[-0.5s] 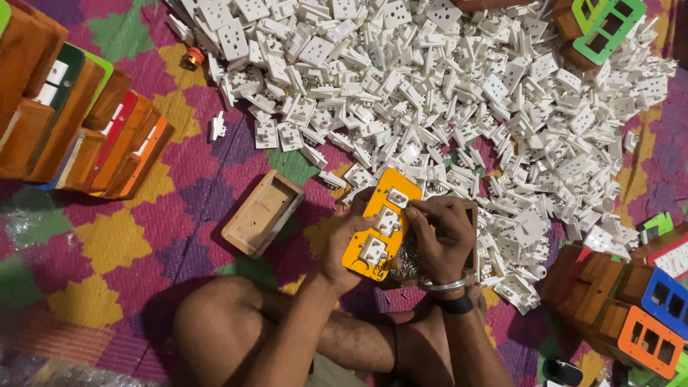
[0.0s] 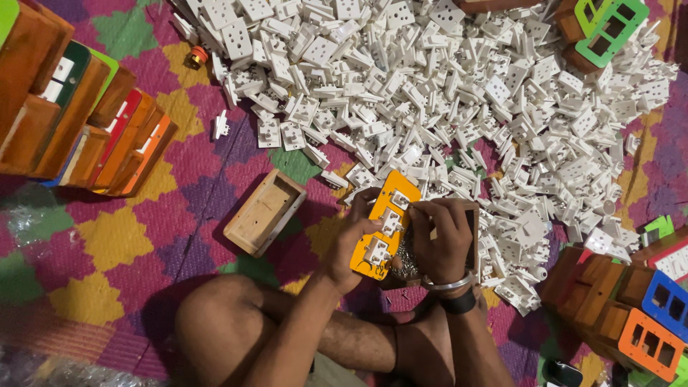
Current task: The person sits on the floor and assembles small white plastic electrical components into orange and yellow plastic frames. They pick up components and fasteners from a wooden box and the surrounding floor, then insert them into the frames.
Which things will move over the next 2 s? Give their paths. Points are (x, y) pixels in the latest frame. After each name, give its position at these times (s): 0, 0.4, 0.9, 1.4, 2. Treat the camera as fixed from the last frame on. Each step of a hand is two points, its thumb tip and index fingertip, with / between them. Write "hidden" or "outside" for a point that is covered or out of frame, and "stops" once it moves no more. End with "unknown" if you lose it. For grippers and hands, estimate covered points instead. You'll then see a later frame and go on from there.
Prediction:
yellow switch plate with white components: (386, 226) (387, 225) (385, 222) (368, 212) (368, 207)
left hand: (375, 224)/(384, 193) (381, 225)/(385, 193) (371, 213)/(401, 209) (350, 203)/(381, 199) (355, 204)/(364, 183)
right hand: (414, 210)/(419, 205) (414, 208)/(417, 204) (455, 206)/(433, 196) (422, 213)/(422, 179) (397, 253)/(402, 251)

